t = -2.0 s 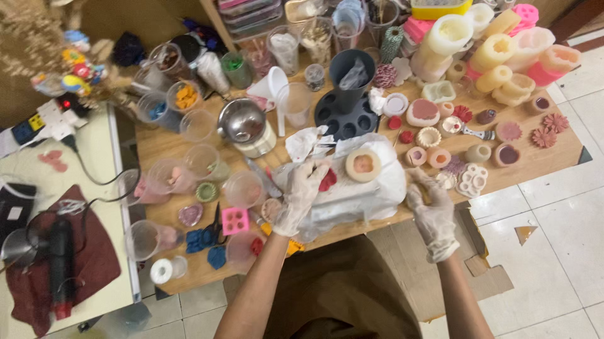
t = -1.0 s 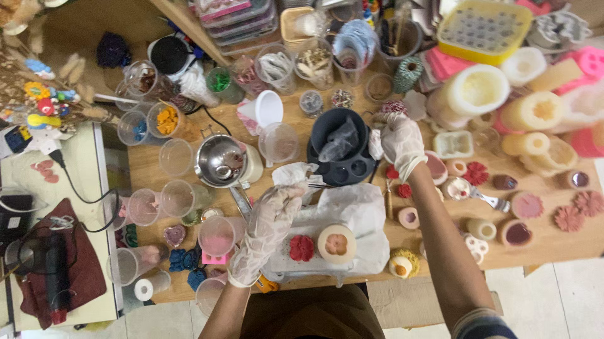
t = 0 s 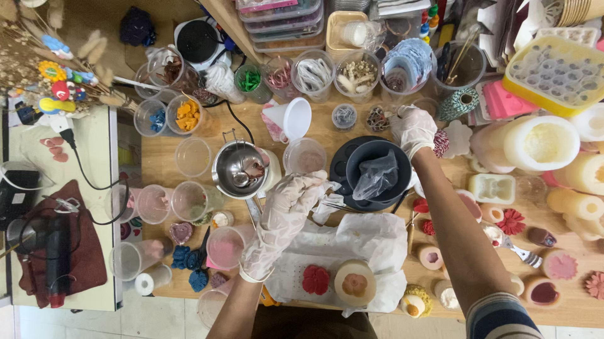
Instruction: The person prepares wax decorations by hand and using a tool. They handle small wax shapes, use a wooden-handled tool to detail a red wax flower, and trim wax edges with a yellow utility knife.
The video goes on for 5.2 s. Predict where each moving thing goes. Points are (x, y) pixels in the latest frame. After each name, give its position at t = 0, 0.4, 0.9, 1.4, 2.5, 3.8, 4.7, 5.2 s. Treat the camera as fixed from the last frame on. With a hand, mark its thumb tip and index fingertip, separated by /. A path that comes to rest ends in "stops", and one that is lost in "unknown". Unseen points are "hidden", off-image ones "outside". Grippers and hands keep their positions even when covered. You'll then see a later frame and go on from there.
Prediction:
small clear cup of wick pieces: (377, 119) (377, 119) (377, 119) (377, 119) (306, 256) (282, 324) outside outside
left hand: (318, 190)/(320, 182) (316, 190)/(320, 181) (312, 185)/(316, 175) (307, 184)/(312, 177) outside/(255, 316) outside outside outside
right hand: (385, 113)/(394, 115) (388, 114)/(399, 110) (372, 127)/(381, 116) (399, 131)/(389, 119) outside outside outside outside

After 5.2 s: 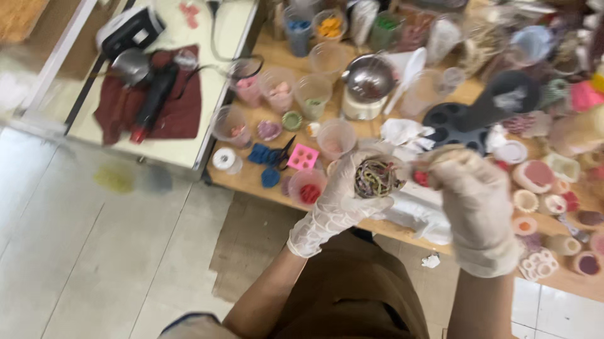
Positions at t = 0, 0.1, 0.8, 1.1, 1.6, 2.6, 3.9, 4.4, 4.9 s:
small clear cup of wick pieces: (377, 177) (359, 174) (254, 178) (263, 165) stops
red wax flower: (421, 176) (421, 176) (421, 176) (421, 176) (421, 176) (405, 159) (397, 153) (400, 161) (403, 165)
short candle wick: (415, 164) (417, 157) (361, 161) (362, 152) hidden hidden hidden hidden hidden
left hand: (391, 202)/(383, 157) (369, 197)/(357, 155) (273, 181)/(233, 173) (332, 173)/(312, 143) (403, 204)/(400, 201) (398, 148)/(422, 141) (382, 139)/(408, 127) (378, 150)/(411, 150) (383, 149)/(413, 149)
right hand: (434, 174)/(434, 175) (439, 160)/(434, 168) (381, 159)/(374, 162) (385, 154)/(379, 158) (411, 201)/(403, 208) (442, 172)/(436, 167) (430, 154)/(423, 149) (413, 167)/(422, 158) (447, 166)/(449, 167)

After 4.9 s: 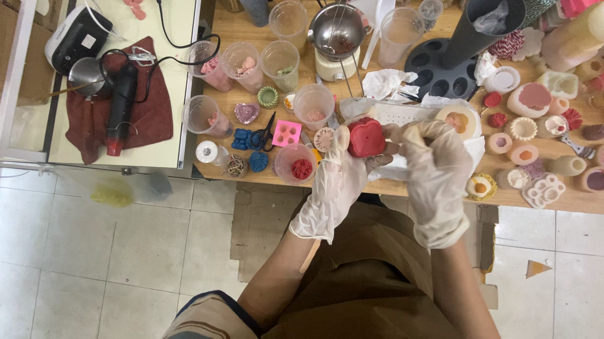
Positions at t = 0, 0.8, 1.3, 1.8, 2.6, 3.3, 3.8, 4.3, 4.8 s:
red wax flower: (366, 137) (364, 138) (371, 142) (385, 147) (397, 131) (379, 147) (373, 144) (370, 138) (364, 134)
wooden-handled needle tool: hidden hidden hidden hidden hidden (480, 127) (447, 140) (452, 155) (415, 175)
short candle wick: hidden hidden hidden (379, 144) (389, 136) (376, 148) (371, 146) (370, 143) (368, 140)
left hand: (337, 128)/(371, 118) (353, 138)/(371, 130) (371, 148)/(383, 126) (381, 155)/(394, 131) (392, 147)/(403, 116) (380, 159)/(391, 124) (378, 157)/(386, 122) (374, 154)/(381, 120) (377, 161)/(369, 113)
right hand: (404, 131)/(408, 132) (382, 132)/(390, 136) (409, 135)/(413, 129) (559, 153)/(558, 154) (475, 128)/(483, 131) (504, 150)/(482, 143) (445, 131)/(437, 123) (433, 142)/(422, 142) (391, 155)/(399, 148)

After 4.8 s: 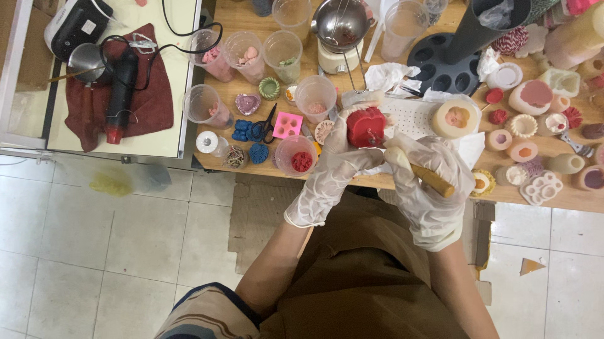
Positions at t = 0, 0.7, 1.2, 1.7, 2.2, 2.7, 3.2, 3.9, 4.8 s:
red wax flower: (366, 127) (368, 130) (377, 136) (371, 135) (374, 133) (380, 134) (378, 134) (379, 133) (370, 126)
wooden-handled needle tool: (417, 169) (437, 162) (455, 133) (454, 120) (457, 124) (451, 121) (453, 123) (455, 125) (448, 136)
left hand: (379, 155)/(372, 107) (370, 138)/(378, 114) (380, 150)/(394, 114) (369, 149)/(389, 116) (369, 146)/(388, 115) (382, 151)/(395, 118) (380, 150)/(392, 121) (381, 145)/(390, 118) (372, 145)/(382, 113)
right hand: (394, 149)/(401, 142) (411, 142)/(406, 144) (458, 122)/(439, 122) (461, 111)/(435, 127) (461, 118)/(433, 128) (452, 109)/(434, 115) (461, 113)/(447, 129) (468, 114)/(453, 123) (453, 117)/(430, 132)

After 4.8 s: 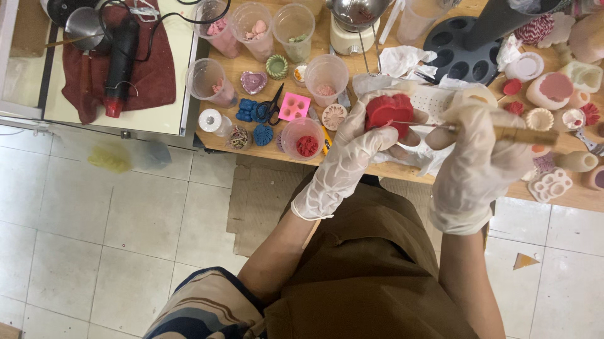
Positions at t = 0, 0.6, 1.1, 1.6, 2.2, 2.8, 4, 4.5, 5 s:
wooden-handled needle tool: (477, 130) (430, 181) (478, 125) (479, 126) (483, 126) (500, 135) (477, 170) (475, 134) (476, 163)
right hand: (485, 110)/(455, 124) (403, 143)/(407, 143) (488, 109)/(464, 115) (485, 112)/(464, 112) (480, 115)/(463, 115) (489, 123)/(469, 135) (443, 138)/(433, 153) (472, 120)/(449, 127) (457, 139)/(453, 142)

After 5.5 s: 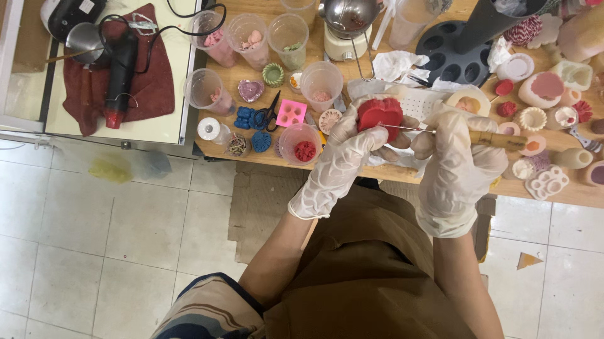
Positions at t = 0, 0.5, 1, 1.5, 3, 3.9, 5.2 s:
wooden-handled needle tool: (458, 136) (447, 159) (463, 136) (464, 136) (450, 156) (454, 128) (447, 136)
short candle wick: (379, 124) (379, 125) (379, 125) (381, 123) (379, 126) (367, 121) (364, 124)
left hand: (384, 134)/(392, 102) (385, 131)/(390, 102) (386, 133)/(395, 102) (387, 133)/(396, 100) (391, 137)/(388, 100) (344, 98)/(384, 96) (345, 99)/(384, 96)
right hand: (453, 121)/(445, 120) (424, 141)/(426, 135) (460, 119)/(452, 125) (460, 119)/(447, 126) (442, 140)/(431, 150) (453, 111)/(438, 112) (435, 121)/(430, 111)

